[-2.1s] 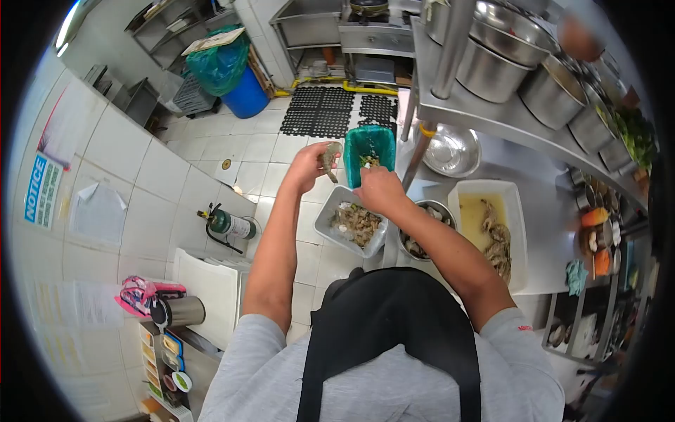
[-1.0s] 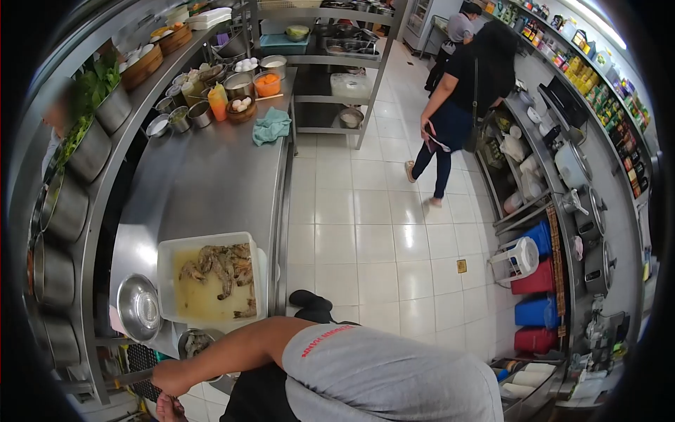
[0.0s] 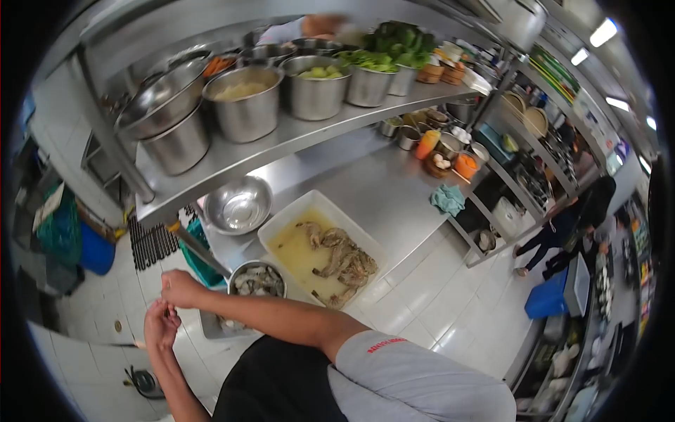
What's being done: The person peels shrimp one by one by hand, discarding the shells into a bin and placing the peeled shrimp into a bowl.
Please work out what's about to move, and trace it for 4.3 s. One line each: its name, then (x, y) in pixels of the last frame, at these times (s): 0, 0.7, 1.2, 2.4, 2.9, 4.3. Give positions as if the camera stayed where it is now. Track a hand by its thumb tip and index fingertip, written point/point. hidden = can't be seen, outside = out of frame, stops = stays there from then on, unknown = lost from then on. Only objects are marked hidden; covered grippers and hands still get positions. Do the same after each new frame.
raw grey shrimp: hidden hidden hidden (154, 280) (133, 290) (243, 289)
left hand: (162, 300)/(164, 301) (152, 295)/(152, 298) (153, 289)/(155, 293) (142, 285)/(144, 285) (122, 287)/(125, 282) (242, 280)/(251, 281)
right hand: (166, 293)/(168, 293) (157, 300)/(163, 294) (160, 290)/(165, 290) (160, 272)/(164, 274) (181, 299)/(177, 287) (249, 279)/(254, 273)

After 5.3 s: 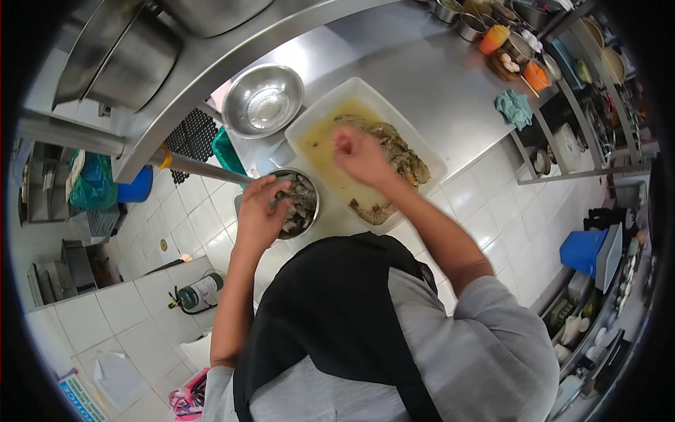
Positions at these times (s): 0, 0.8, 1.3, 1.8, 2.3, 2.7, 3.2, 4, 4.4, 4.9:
raw grey shrimp: hidden (344, 151) (340, 132) (355, 130) (281, 155) (193, 226) (194, 236) (181, 222) (179, 223) (193, 230)
left hand: (285, 201)/(283, 184) (343, 160)/(339, 145) (339, 136)/(333, 145) (353, 138)/(345, 138) (279, 160)/(280, 163) (191, 231)/(196, 226) (190, 230)/(197, 229) (174, 226)/(184, 228) (168, 234)/(176, 233) (180, 237)/(184, 232)
right hand: (340, 154)/(336, 148) (357, 152)/(356, 152) (355, 140)/(360, 136) (358, 145)/(362, 156) (294, 177)/(310, 181) (214, 233)/(221, 225) (195, 231)/(188, 223) (180, 214)/(178, 212) (182, 212)/(171, 217) (176, 221)/(182, 229)

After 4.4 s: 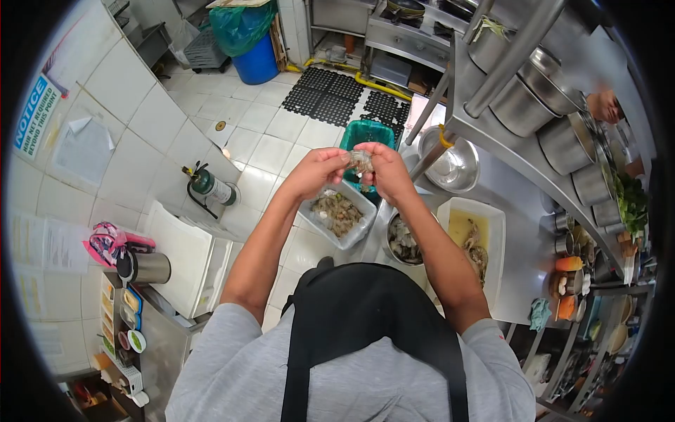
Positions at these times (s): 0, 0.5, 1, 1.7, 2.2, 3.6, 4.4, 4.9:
raw grey shrimp: (361, 162) (368, 182) (367, 171) (341, 159) (347, 161) hidden hidden hidden
raw grey shrimp: hidden hidden hidden hidden hidden (489, 247) (492, 245) (375, 170)
left hand: (347, 157)/(350, 164) (360, 174)/(361, 173) (366, 174)/(362, 176) (331, 155)/(334, 158) (339, 168)/(345, 173) (352, 188)/(341, 187) (397, 197)/(396, 195) (370, 169)/(378, 169)
right hand: (369, 159)/(357, 149) (361, 159)/(354, 167) (362, 148)/(358, 150) (358, 160)/(362, 165) (354, 164)/(352, 157) (508, 237)/(505, 234) (496, 250)/(503, 243) (390, 179)/(397, 173)

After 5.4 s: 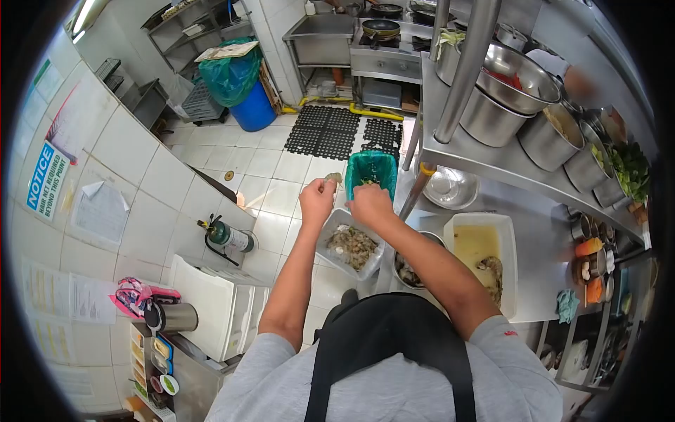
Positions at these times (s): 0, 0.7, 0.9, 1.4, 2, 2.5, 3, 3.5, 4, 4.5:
raw grey shrimp: (333, 180) (348, 187) (347, 186) (345, 184) (344, 182) (351, 180) (353, 178) (348, 176) (357, 171) (352, 175)
left hand: (331, 181)/(331, 187) (346, 183)/(354, 194) (346, 186)/(355, 196) (342, 183)/(347, 191) (342, 178)/(345, 188) (343, 180)/(347, 188) (342, 179)/(348, 184) (343, 171)/(343, 181) (344, 166)/(350, 170) (346, 176)/(347, 176)
right hand: (351, 206)/(361, 198) (352, 191)/(353, 189) (355, 187)/(356, 188) (351, 185)/(347, 177) (347, 177)/(344, 178) (352, 168)/(346, 174) (359, 180)/(348, 179) (352, 173)/(349, 177) (363, 166)/(356, 171) (360, 179)/(355, 179)

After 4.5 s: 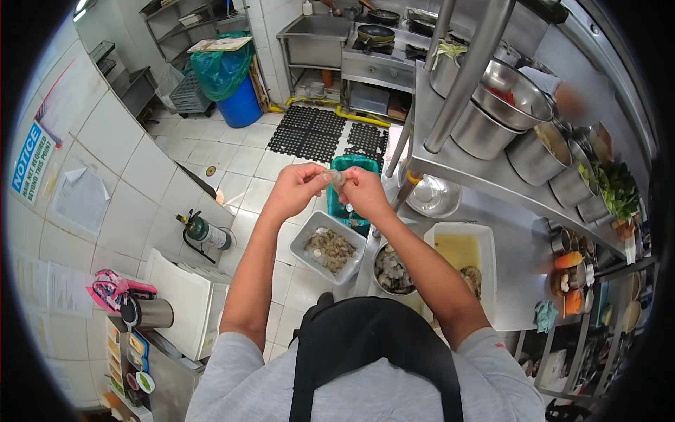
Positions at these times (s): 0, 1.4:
raw grey shrimp: (336, 178) (336, 194)
left hand: (331, 179)/(332, 179) (325, 204)/(327, 212)

